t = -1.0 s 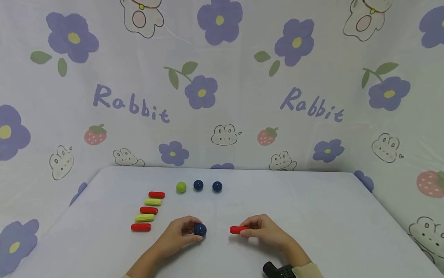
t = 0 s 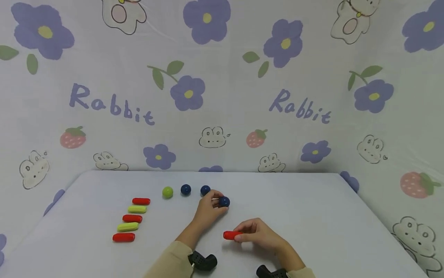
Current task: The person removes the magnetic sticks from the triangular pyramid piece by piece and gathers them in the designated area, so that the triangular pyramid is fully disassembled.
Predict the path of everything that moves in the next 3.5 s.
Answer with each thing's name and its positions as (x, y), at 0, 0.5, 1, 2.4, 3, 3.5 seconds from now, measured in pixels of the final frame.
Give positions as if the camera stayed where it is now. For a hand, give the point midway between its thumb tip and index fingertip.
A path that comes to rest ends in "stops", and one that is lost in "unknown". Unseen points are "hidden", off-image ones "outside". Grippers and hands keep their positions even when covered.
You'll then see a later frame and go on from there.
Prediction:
dark blue magnetic ball: (224, 202) (227, 191) stops
red magnetic stick: (234, 235) (235, 235) (235, 235) (215, 246) (187, 250) (121, 252)
left hand: (229, 196) (234, 185) (233, 184) (216, 235) (190, 239) (132, 241)
right hand: (236, 226) (238, 226) (238, 226) (218, 237) stops

